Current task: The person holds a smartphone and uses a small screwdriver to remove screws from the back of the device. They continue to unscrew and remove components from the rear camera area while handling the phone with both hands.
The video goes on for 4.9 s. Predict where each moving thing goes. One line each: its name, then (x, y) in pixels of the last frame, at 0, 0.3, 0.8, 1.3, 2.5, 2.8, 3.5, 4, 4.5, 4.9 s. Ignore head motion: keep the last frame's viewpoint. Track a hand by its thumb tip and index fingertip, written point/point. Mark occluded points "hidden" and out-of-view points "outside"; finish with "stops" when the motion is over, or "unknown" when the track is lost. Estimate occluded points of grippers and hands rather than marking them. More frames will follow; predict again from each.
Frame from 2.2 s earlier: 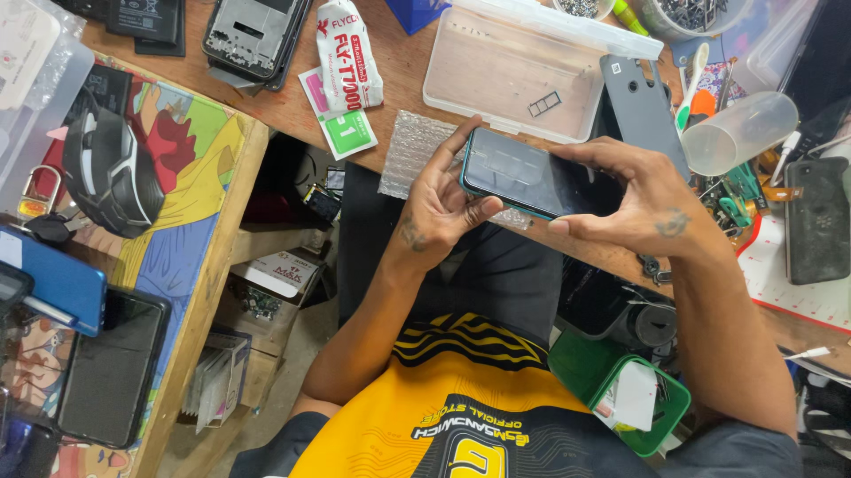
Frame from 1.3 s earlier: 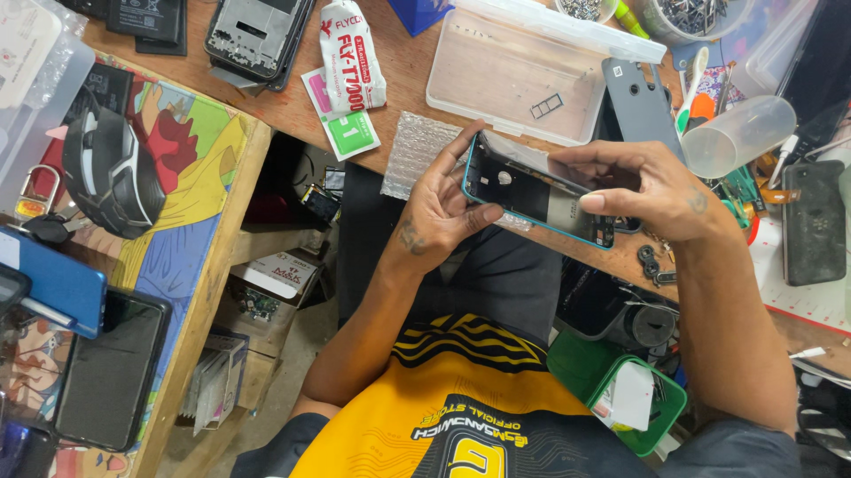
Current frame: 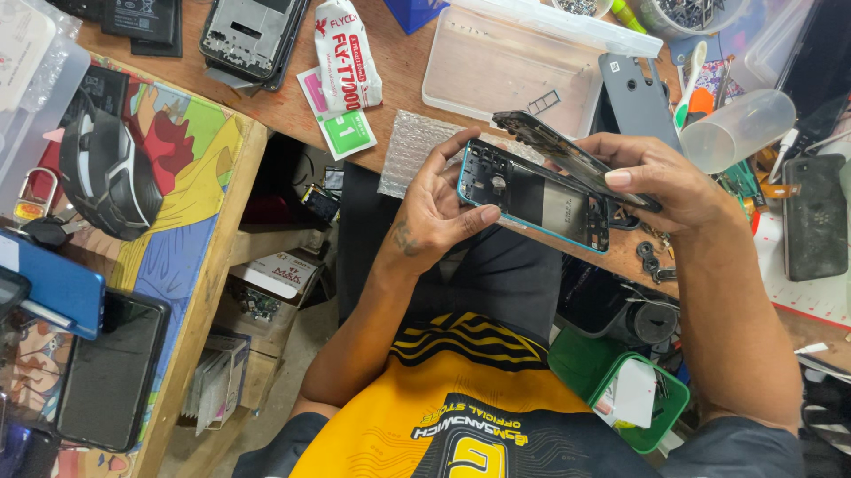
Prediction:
black smartphone screen assembly: (574, 159) (564, 173) (542, 182) (541, 184) (542, 187) (542, 187) (542, 188) (542, 189) (538, 192) (534, 190)
teal phone housing frame: (535, 198) (534, 199) (534, 212) (535, 217) stops
left hand: (494, 213)/(478, 130) (497, 214)/(479, 130) (499, 213)/(479, 128) (502, 213)/(478, 128) (503, 216)/(479, 126) (502, 217)/(481, 127) (504, 219)/(482, 129) (501, 220)/(478, 134) (484, 186)/(476, 142) (477, 181)/(470, 142)
right hand: (618, 175)/(565, 165) (599, 203)/(558, 163) (569, 226)/(549, 161) (560, 231)/(551, 161) (558, 237)/(553, 161) (560, 236)/(553, 161) (562, 238)/(556, 158) (561, 244)/(554, 158) (553, 247)/(548, 158) (546, 235)/(546, 161)

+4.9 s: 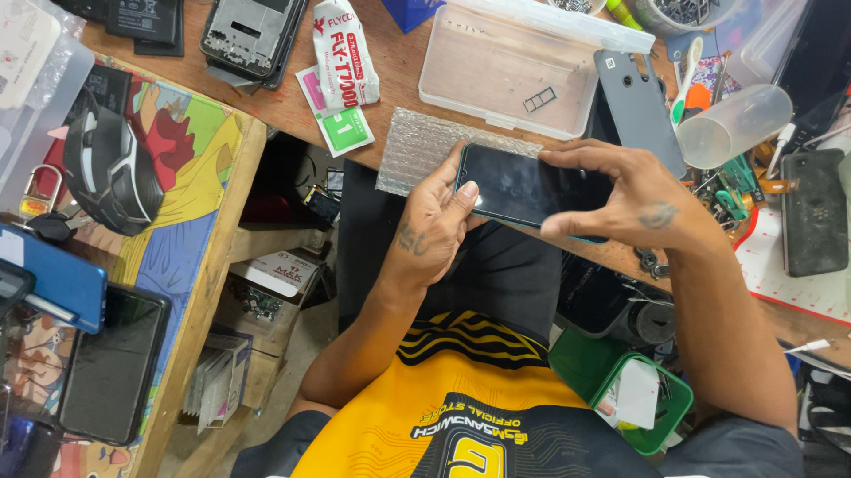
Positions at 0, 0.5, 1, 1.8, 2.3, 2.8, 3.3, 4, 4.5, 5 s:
black smartphone screen assembly: (535, 190) (538, 193) (540, 197) (538, 205) (539, 207) (537, 208) (535, 207) (553, 174) (548, 172) (557, 157)
teal phone housing frame: (532, 220) (534, 220) (536, 224) (538, 205) (539, 207) (537, 203) (535, 199) (553, 165) (548, 158) (560, 146)
left hand: (478, 180)/(470, 141) (476, 185)/(471, 141) (471, 180)/(480, 147) (482, 156)/(503, 174) (488, 161)/(501, 184) (508, 171)/(509, 177) (510, 172)/(513, 170) (482, 166)/(499, 149) (475, 167)/(487, 147) (486, 170)/(495, 136)
right hand: (547, 235)/(547, 161) (562, 156)/(554, 163) (561, 163)/(554, 167) (555, 170)/(552, 171) (544, 177)/(542, 172) (542, 179)/(536, 172) (534, 183)/(529, 169) (568, 157)/(566, 142) (567, 158)/(562, 140) (591, 143)/(593, 126)

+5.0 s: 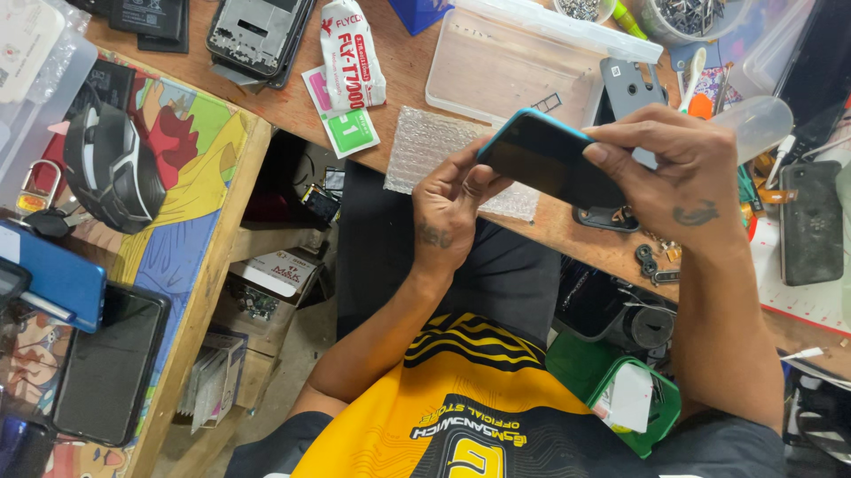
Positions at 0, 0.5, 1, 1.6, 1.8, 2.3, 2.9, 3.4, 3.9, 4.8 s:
teal phone housing frame: (558, 151) (565, 152) (564, 141) (551, 148) (553, 158) (558, 173) (557, 174) (557, 176) (554, 179) (546, 161)
left hand: (485, 174)/(494, 141) (491, 168)/(498, 144) (527, 175)/(537, 150) (525, 174)/(537, 166) (528, 185)/(538, 170) (539, 187)/(546, 191) (537, 184)/(537, 201) (525, 174)/(536, 187) (521, 176)/(535, 189) (510, 170)/(526, 159)
right hand: (589, 148)/(591, 132) (601, 150)/(602, 127) (601, 134)/(601, 124) (591, 142)/(594, 136) (584, 151)/(579, 120) (512, 132)/(506, 115) (507, 135)/(504, 118) (518, 132)/(518, 110) (515, 142)/(518, 128) (541, 89)/(533, 69)

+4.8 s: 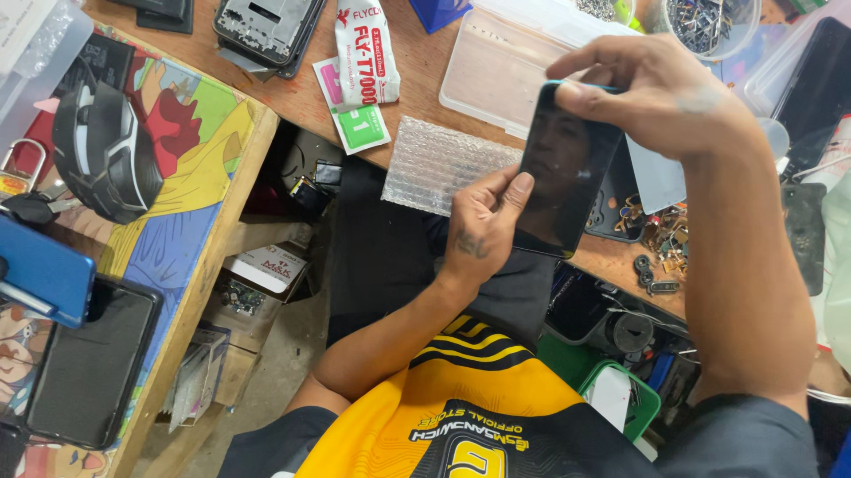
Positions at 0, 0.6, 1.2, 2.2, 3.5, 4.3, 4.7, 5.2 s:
black smartphone screen assembly: (564, 170) (548, 159) (524, 160) (519, 186) (500, 159) (517, 153) (524, 153) (529, 179)
teal phone housing frame: (564, 170) (579, 162) (538, 164) (517, 185) (508, 160) (517, 153) (509, 141) (525, 172)
left hand: (528, 177)/(541, 166) (527, 171)/(525, 140) (530, 181)/(523, 145) (473, 184)/(548, 179) (507, 184)/(477, 123) (500, 191)/(479, 141) (487, 184)/(491, 146) (509, 194)/(521, 152)
right hand: (566, 98)/(557, 77) (567, 198)/(575, 187) (548, 217)/(546, 184) (556, 152)/(563, 103) (534, 184)/(532, 169) (550, 171)/(543, 162) (542, 183)/(536, 180) (537, 181)/(529, 152)

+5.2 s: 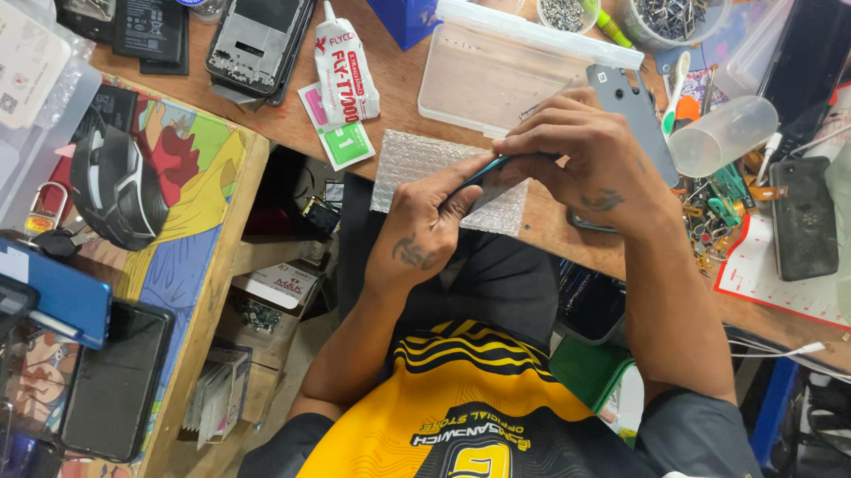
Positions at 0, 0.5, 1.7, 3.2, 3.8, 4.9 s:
black smartphone screen assembly: (499, 171) (498, 173) (451, 181) hidden (499, 159) (512, 149)
teal phone housing frame: (495, 165) (497, 166) (451, 176) (453, 178) (497, 155) (512, 152)
left hand: (482, 187)/(489, 146) (479, 178)/(475, 161) (442, 183)/(449, 162) (445, 187)/(448, 178) (465, 177)/(463, 155) (478, 175)/(476, 146)
right hand: (507, 173)/(495, 145) (518, 175)/(509, 152) (464, 191)/(451, 164) (468, 196)/(457, 180) (509, 162)/(504, 142) (514, 155)/(522, 134)

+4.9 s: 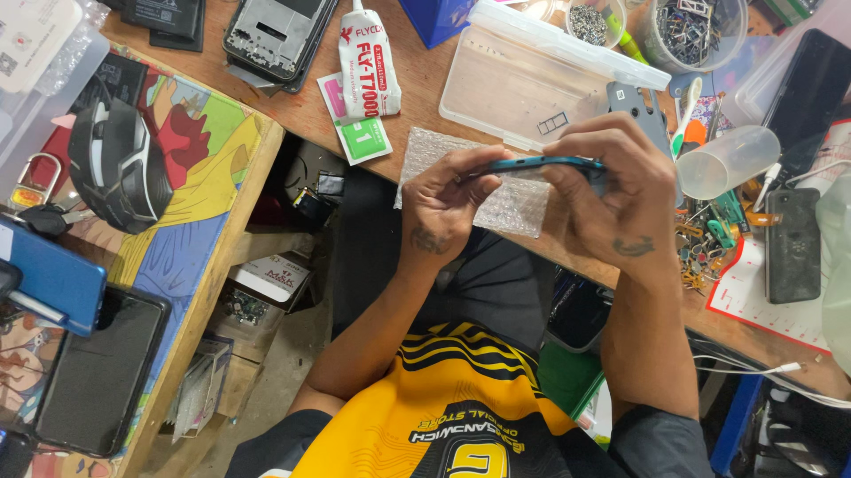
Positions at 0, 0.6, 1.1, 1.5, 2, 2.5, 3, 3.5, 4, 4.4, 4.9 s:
black smartphone screen assembly: (539, 161) (549, 168) (561, 182) (558, 185) (568, 185) (577, 185) (555, 178) (546, 177) (534, 179) (534, 181) (525, 180)
teal phone housing frame: (539, 163) (549, 172) (561, 186) (558, 189) (538, 201) (577, 180) (555, 174) (546, 173) (537, 170) (537, 174) (526, 169)
left hand: (500, 183)/(502, 154) (505, 184)/(506, 172) (514, 195)/(511, 181) (516, 197)/(517, 181) (528, 205)/(528, 196) (536, 192)/(539, 164) (528, 182)/(555, 164) (540, 191)/(550, 161) (521, 178)/(532, 160) (519, 178)/(531, 167) (514, 175)/(511, 150)
right hand: (541, 167)/(554, 147) (532, 183)/(541, 159) (538, 196)/(556, 174) (534, 201)/(547, 179) (527, 210)/(543, 186) (608, 194)/(608, 176) (564, 185)/(584, 167) (567, 186)/(581, 175) (552, 187)/(559, 169) (560, 181)/(552, 171) (548, 187)/(555, 163)

